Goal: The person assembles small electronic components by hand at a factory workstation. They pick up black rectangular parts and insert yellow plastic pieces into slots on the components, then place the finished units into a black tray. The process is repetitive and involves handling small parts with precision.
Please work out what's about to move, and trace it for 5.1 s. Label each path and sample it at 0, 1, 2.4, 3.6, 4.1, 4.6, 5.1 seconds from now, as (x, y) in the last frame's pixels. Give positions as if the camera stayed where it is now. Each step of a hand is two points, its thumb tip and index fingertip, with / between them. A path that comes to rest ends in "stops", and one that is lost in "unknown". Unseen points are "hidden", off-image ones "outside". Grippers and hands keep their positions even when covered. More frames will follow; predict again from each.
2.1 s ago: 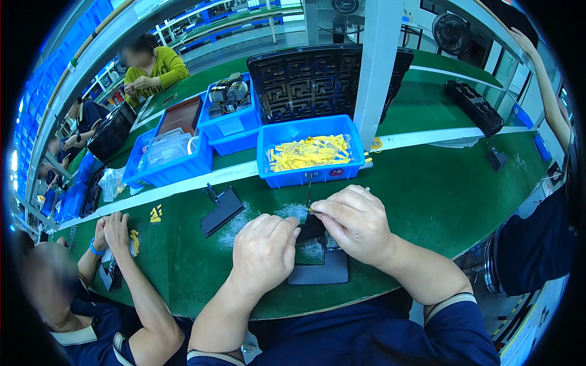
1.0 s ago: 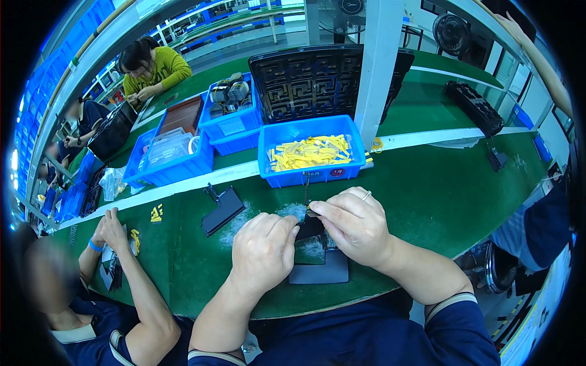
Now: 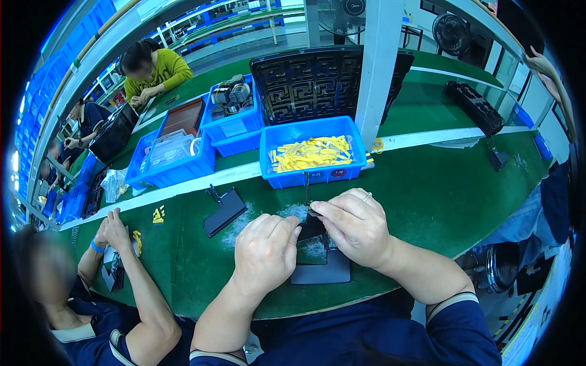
black L-shaped battery with flex cable: (309, 230) (313, 224) (225, 203) (227, 211) stops
yellow-backed black adhesive strips: (313, 210) (313, 200) (320, 214) (311, 216) (311, 214) (318, 210) (323, 197)
right hand: (325, 218)/(319, 205) (331, 211)/(326, 198) (327, 218)/(332, 213) (318, 215)/(317, 211) (319, 213)/(318, 209) (323, 205)/(323, 202) (331, 198)/(328, 193)

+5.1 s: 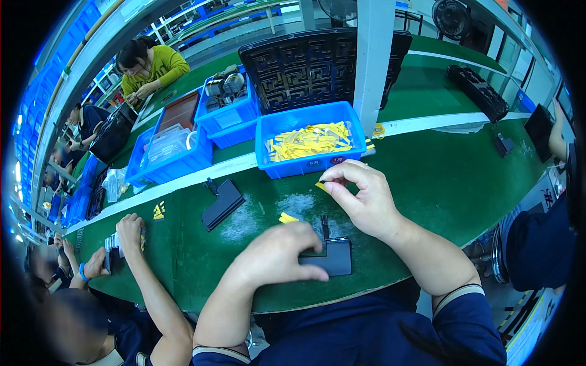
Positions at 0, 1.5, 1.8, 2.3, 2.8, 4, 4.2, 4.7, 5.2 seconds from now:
black L-shaped battery with flex cable: (331, 262) (311, 236) (306, 229) (311, 232) (308, 231) (317, 224) (321, 224) (284, 201) (230, 195)
yellow-backed black adhesive strips: (321, 186) (321, 211) (306, 206) (311, 208) (306, 204) (320, 200) (320, 201) (317, 203) (312, 205)
left hand: (319, 260)/(313, 240) (301, 230)/(300, 226) (292, 226)/(291, 223) (298, 227)/(297, 223) (296, 224)/(294, 221) (308, 221)/(305, 219) (309, 221)/(308, 218) (274, 205)/(272, 201) (243, 194)/(236, 185)
right hand: (329, 186)/(326, 181) (321, 213)/(321, 206) (323, 213)/(318, 203) (321, 209)/(324, 198) (316, 217)/(316, 209) (329, 200)/(332, 199) (333, 200)/(336, 199) (329, 208)/(333, 203) (319, 207)/(325, 206)

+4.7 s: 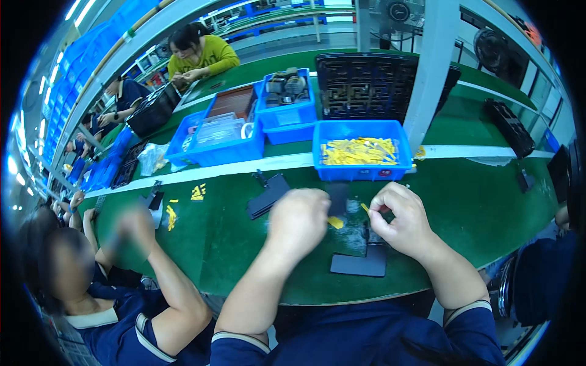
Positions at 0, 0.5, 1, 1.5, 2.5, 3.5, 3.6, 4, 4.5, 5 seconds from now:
black L-shaped battery with flex cable: (333, 201) (281, 188) (271, 194) stops
stack of black L-shaped batteries: (526, 181) (526, 181) (526, 181) (526, 181) (526, 181) (526, 181) (526, 181) (524, 170) (524, 183) (475, 205)
yellow-backed black adhesive strips: hidden hidden hidden hidden (374, 190) (337, 215) (336, 214) (321, 208) (338, 208) (337, 210)
left hand: (324, 204)/(322, 200) (295, 189)/(289, 180) (333, 211)/(332, 208) (330, 208)/(327, 204) (338, 207)/(336, 199) (331, 215)/(330, 204) (329, 214)/(327, 203) (313, 204)/(312, 192) (333, 207)/(332, 194) (330, 209)/(332, 197)
right hand: (375, 213)/(380, 210) (365, 212)/(370, 211) (386, 183)/(390, 181) (405, 161)/(415, 166) (373, 190)/(371, 186) (391, 200)/(390, 185) (402, 193)/(402, 180) (521, 176)/(525, 163) (523, 193)/(527, 171) (473, 226)/(473, 184)

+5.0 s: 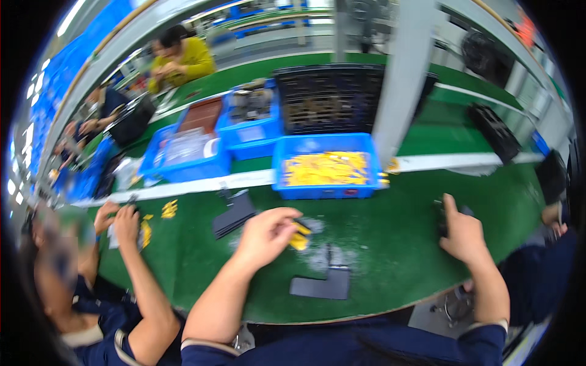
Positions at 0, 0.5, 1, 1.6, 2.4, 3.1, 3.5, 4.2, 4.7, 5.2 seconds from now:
black L-shaped battery with flex cable: (326, 285) (326, 285) (326, 285) (326, 285) (326, 285) (326, 285) (326, 285) (326, 285) (325, 277) (316, 260)
stack of black plastic trays: (494, 131) (494, 131) (498, 131) (509, 218) (421, 144) (181, 136) (173, 137) stops
yellow-backed black adhesive strips: (300, 230) (256, 212) (242, 211) (250, 207) (277, 222) (307, 237) (306, 230) (326, 226) (329, 233) (328, 238)
left hand: (293, 229)/(295, 216) (247, 207)/(247, 198) (236, 206)/(233, 201) (241, 200)/(242, 195) (275, 214)/(279, 206) (297, 237)/(304, 231) (297, 226)/(301, 215) (302, 234)/(299, 202) (314, 282)/(313, 268) (302, 253)/(302, 248)
right hand: (451, 240)/(451, 196) (488, 162)/(496, 151) (501, 158)/(505, 144) (516, 264)/(533, 261) (510, 263)/(501, 255) (208, 112)/(211, 126) (295, 195)/(292, 172) (334, 226)/(333, 220) (335, 232)/(335, 224) (334, 235)/(331, 230)

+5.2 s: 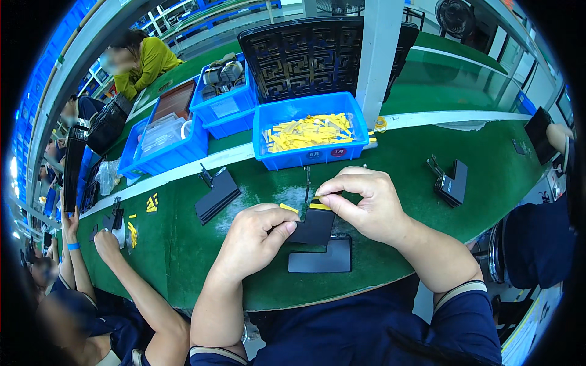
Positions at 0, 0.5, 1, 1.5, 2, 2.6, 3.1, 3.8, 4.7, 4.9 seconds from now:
yellow-backed black adhesive strips: (320, 203) (320, 203) (326, 201) (319, 199) (312, 196) (308, 190) (311, 189) hidden (312, 198) (311, 197)
right hand: (327, 199)/(322, 194) (325, 201)/(321, 196) (322, 210)/(324, 198) (332, 201)/(328, 196) (324, 208)/(327, 202) (328, 204)/(321, 191) (329, 204)/(322, 191) (326, 210)/(315, 194) (324, 204)/(317, 195) (323, 202)/(322, 194)

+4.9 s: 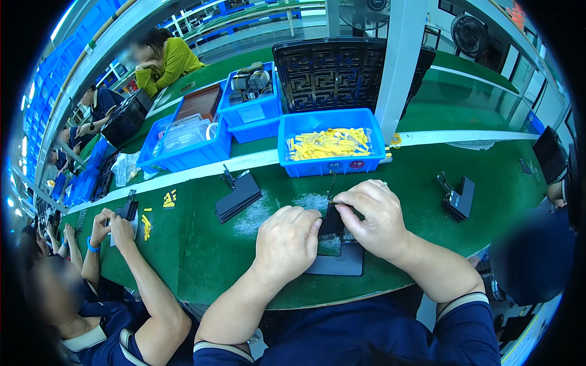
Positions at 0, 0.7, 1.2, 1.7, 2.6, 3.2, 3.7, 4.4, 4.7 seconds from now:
black L-shaped battery with flex cable: (329, 224) (328, 219) (329, 221) (288, 196) (242, 193) stops
black L-shaped battery with flex cable: (340, 263) (340, 263) (340, 263) (340, 263) (340, 263) (341, 260) (329, 237) stops
left hand: (317, 222)/(316, 218) (312, 218)/(312, 217) (313, 222)/(314, 218) (271, 195)/(270, 191) (321, 212)/(321, 201) (333, 272)/(331, 253) (315, 234)/(315, 228) stops
right hand: (341, 208)/(341, 200) (345, 205)/(344, 196) (348, 202)/(348, 198) (344, 215)/(347, 210) (338, 209)/(338, 203) (346, 195)/(343, 189) (339, 209)/(337, 203) (343, 206)/(340, 202) (337, 212)/(335, 207)

